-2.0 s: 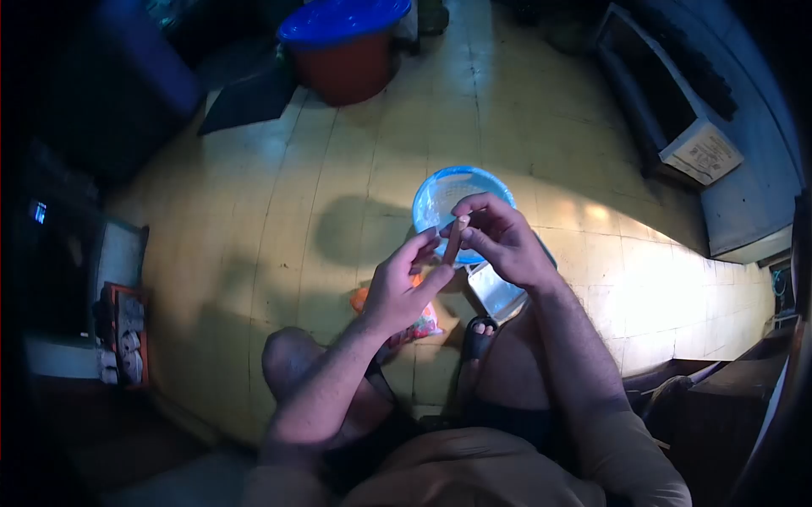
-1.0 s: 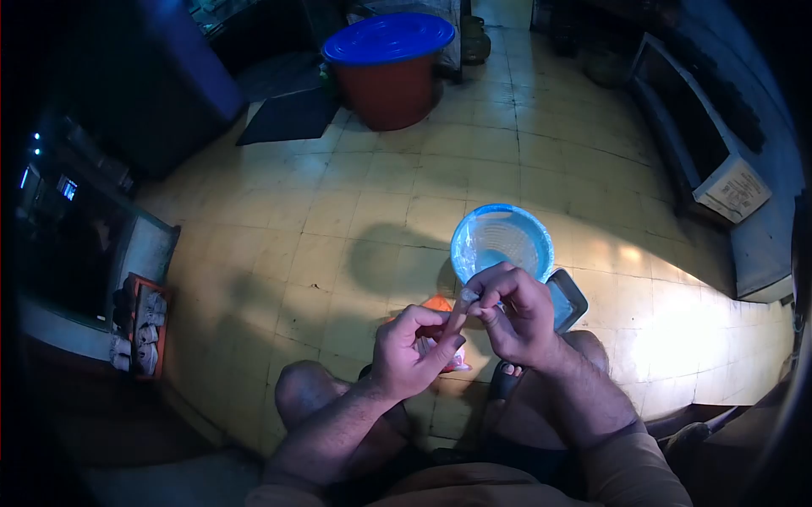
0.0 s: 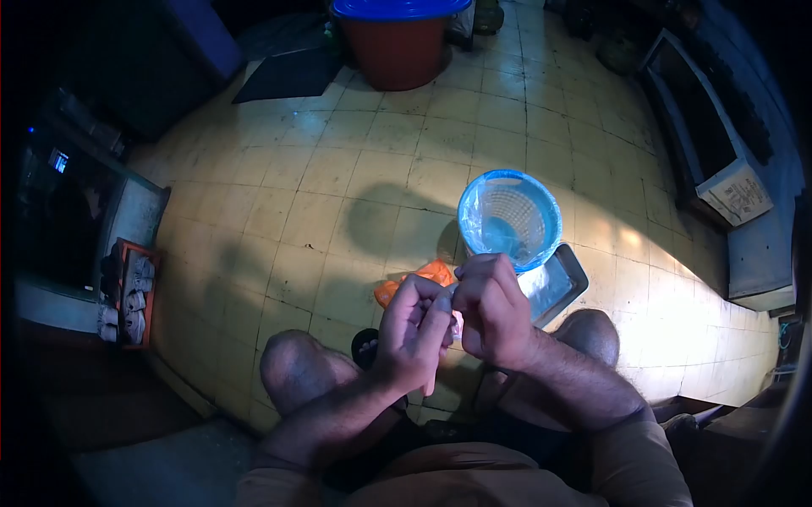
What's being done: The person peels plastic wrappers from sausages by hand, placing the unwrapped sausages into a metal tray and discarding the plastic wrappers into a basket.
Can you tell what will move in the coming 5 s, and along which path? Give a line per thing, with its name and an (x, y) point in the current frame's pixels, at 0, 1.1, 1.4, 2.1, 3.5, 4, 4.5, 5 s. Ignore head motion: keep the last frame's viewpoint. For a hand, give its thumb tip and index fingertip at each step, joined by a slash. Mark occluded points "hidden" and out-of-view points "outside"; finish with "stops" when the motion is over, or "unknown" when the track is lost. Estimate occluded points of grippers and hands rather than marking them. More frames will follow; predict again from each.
pink sausage: (438, 336) (446, 350) (445, 295) (316, 240) (531, 295) (493, 285) stops
orange sausage package: (414, 297) (414, 297) (414, 297) (414, 297) (414, 297) (414, 297) (414, 297) (391, 292)
left hand: (441, 297)/(447, 306) (476, 345)/(470, 309) (451, 283)/(455, 287) (306, 226)/(302, 212) (274, 224)/(299, 200) (253, 227)/(278, 206) (243, 239)/(269, 218) (247, 245)/(273, 225)
right hand: (453, 316)/(458, 293) (484, 306)/(478, 300) (467, 296)/(469, 290) (563, 185)/(565, 186) (490, 319)/(507, 305) (485, 325)/(485, 319) (416, 323)/(411, 308) (409, 316)/(407, 297)

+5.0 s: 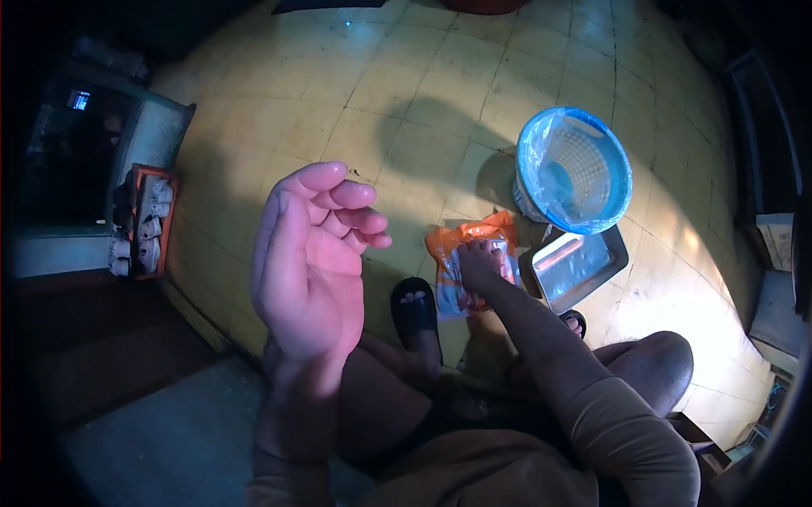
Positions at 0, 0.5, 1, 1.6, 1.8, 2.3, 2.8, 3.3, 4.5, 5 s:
pink sausage: hidden hidden (636, 314) (642, 307) (641, 318) (646, 333) (630, 316) (564, 327) (619, 285) (634, 308)
pink sausage: hidden hidden (609, 313) (620, 327) (612, 341) (620, 337) (592, 319) (541, 266) (564, 271) (597, 290)
orange sausage package: (473, 262) (477, 285) (665, 415) stops
left hand: (277, 204)/(331, 166) (426, 210)/(441, 185) (632, 338)/(629, 304) (623, 326)/(631, 302) (623, 341)/(623, 315) (640, 364)/(645, 325) (634, 351)/(626, 311) (570, 247)/(567, 241) (603, 274)/(593, 259) (605, 297)/(603, 278)
right hand: (466, 272)/(466, 250) (488, 274)/(484, 255) (680, 311)/(680, 303) (680, 304)/(686, 304) (695, 309)/(696, 304) (693, 320)/(680, 320) (639, 331)/(662, 331) (587, 363)/(578, 358) (658, 224)/(634, 186) (626, 274)/(621, 254)

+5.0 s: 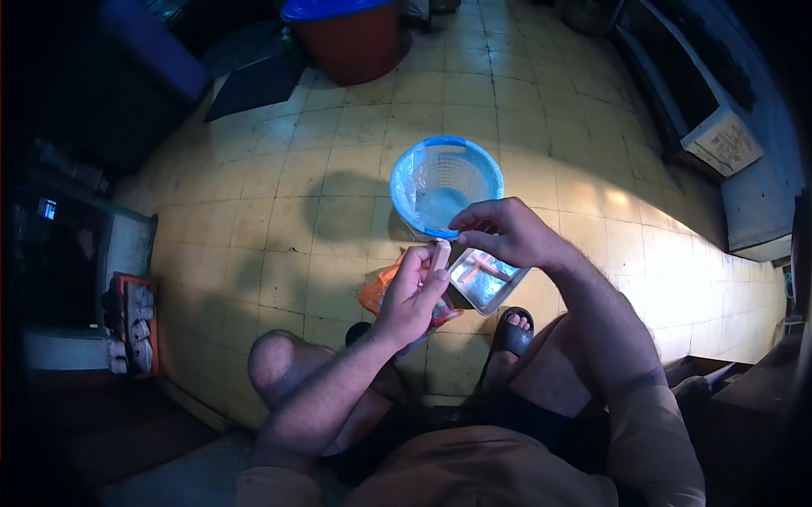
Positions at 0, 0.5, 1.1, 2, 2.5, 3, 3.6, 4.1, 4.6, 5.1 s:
pink sausage: (436, 266) (418, 254) (396, 234) (408, 277) (427, 300) (403, 266) (397, 284) (327, 232) (332, 224) (429, 262)
clear plastic wrapper: hidden hidden hidden hidden hidden hidden (418, 280) (399, 235) hidden hidden
left hand: (442, 268)/(442, 256) (411, 258)/(418, 243) (363, 237)/(358, 225) (429, 279)/(413, 266) (441, 294)/(430, 279) (413, 271)/(423, 254) (397, 255)/(417, 247) (278, 224)/(299, 213) (286, 223)/(291, 218) (349, 228)/(349, 220)
right hand: (467, 246)/(459, 232) (450, 252)/(453, 256) (441, 247)/(437, 226) (442, 260)/(445, 249) (450, 260)/(455, 256) (446, 251)/(445, 238) (429, 289)/(425, 283) (472, 234)/(474, 235) (486, 162)/(479, 152) (483, 245)/(473, 239)

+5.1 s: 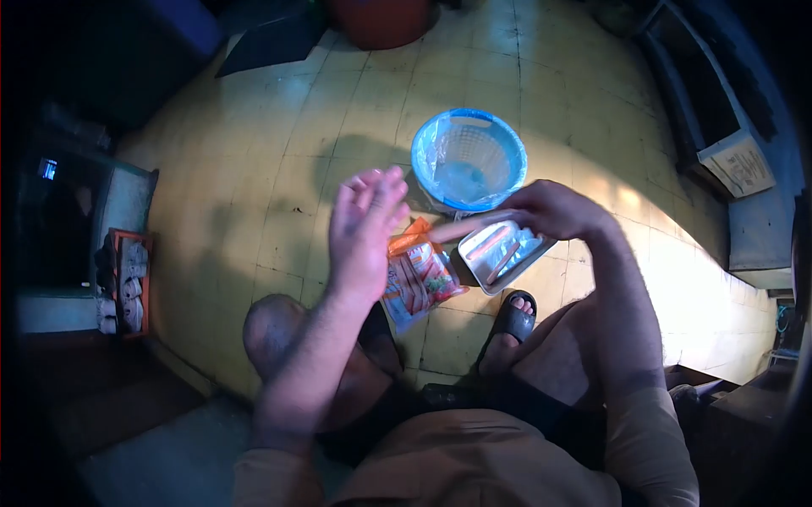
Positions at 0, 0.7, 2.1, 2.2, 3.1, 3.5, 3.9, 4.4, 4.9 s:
pink sausage: (472, 226) (372, 221) hidden hidden hidden hidden hidden hidden hidden
pink sausage: hidden hidden (487, 254) (478, 264) (457, 281) (447, 259) (430, 284) (341, 177) (356, 174)
bunch of wrapped sausages: hidden hidden (452, 257) (435, 265) (416, 267) (398, 244) (404, 233) (285, 201) (301, 200)
orange sausage package: (415, 275) (405, 271) (442, 304) stops
clear plastic wrapper: hidden hidden hidden hidden hidden (465, 250) (458, 218) (447, 176) (501, 131)
left hand: (379, 183)/(377, 175) (226, 204)/(248, 178) (487, 291)/(473, 247) (474, 295)/(462, 261) (466, 286)/(459, 284) (440, 249)/(452, 240) (445, 248)/(444, 231) (293, 178)/(295, 171) (314, 178)/(308, 172)
right hand: (511, 220)/(500, 213) (393, 283)/(388, 266) (511, 236)/(505, 213) (513, 241)/(506, 230) (474, 269)/(481, 234) (495, 265)/(493, 258) (469, 301)/(462, 295) (550, 167)/(545, 177) (538, 126)/(538, 120)

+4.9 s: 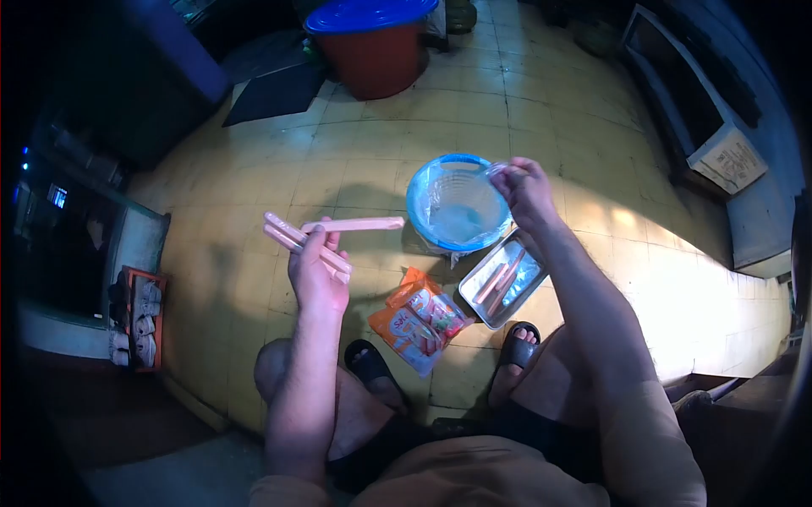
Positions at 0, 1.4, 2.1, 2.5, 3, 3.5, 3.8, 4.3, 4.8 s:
pink sausage: hidden (443, 282) (410, 289) (428, 292) (437, 291) (440, 311) (439, 296) (435, 299) (409, 295)
bunch of wrapped sausages: (307, 248) (430, 285) (395, 295) (414, 295) (403, 289) (409, 298) (407, 297) (404, 294) (387, 271)
left hand: (318, 229)/(312, 223) (454, 297)/(439, 279) (399, 270)/(417, 261) (437, 292)/(438, 276) (435, 289)/(431, 271) (435, 301)/(448, 288) (436, 303)/(446, 278) (430, 291)/(438, 271) (406, 262)/(413, 249)
right hand: (517, 164)/(517, 158) (463, 268)/(464, 262) (444, 285)/(443, 273) (443, 270)/(428, 245) (457, 260)/(444, 229) (473, 270)/(461, 256) (462, 257)/(463, 252) (468, 251)/(463, 246) (432, 309)/(427, 304)

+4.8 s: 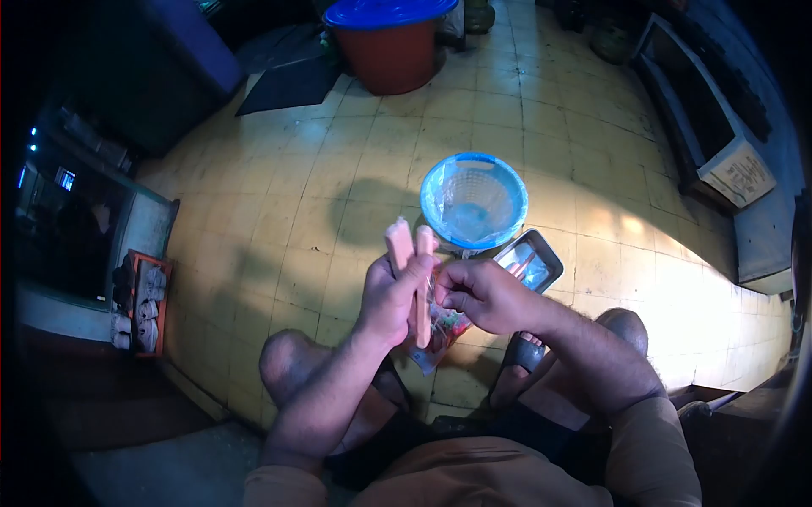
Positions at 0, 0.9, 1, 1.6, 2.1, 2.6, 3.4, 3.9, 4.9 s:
pink sausage: (424, 288) (401, 242) (431, 258) (455, 265) (453, 258) hidden hidden hidden hidden
bunch of wrapped sausages: (402, 262) (362, 257) (389, 268) (414, 275) (416, 275) (448, 276) (437, 277) (430, 282) (433, 297)
left hand: (423, 254)/(429, 242) (370, 226)/(362, 218) (405, 241)/(394, 230) (432, 253)/(424, 241) (431, 250)/(426, 233) (460, 283)/(462, 269) (453, 273)/(438, 278) (446, 296)/(437, 300) (441, 277)/(437, 277)
right hand: (446, 303)/(441, 298) (508, 200)/(501, 192) (505, 191)/(499, 184) (496, 202)/(495, 197) (468, 288)/(464, 272) (474, 259)/(467, 250) (475, 253)/(482, 246) (500, 247)/(490, 252) (453, 289)/(462, 279)

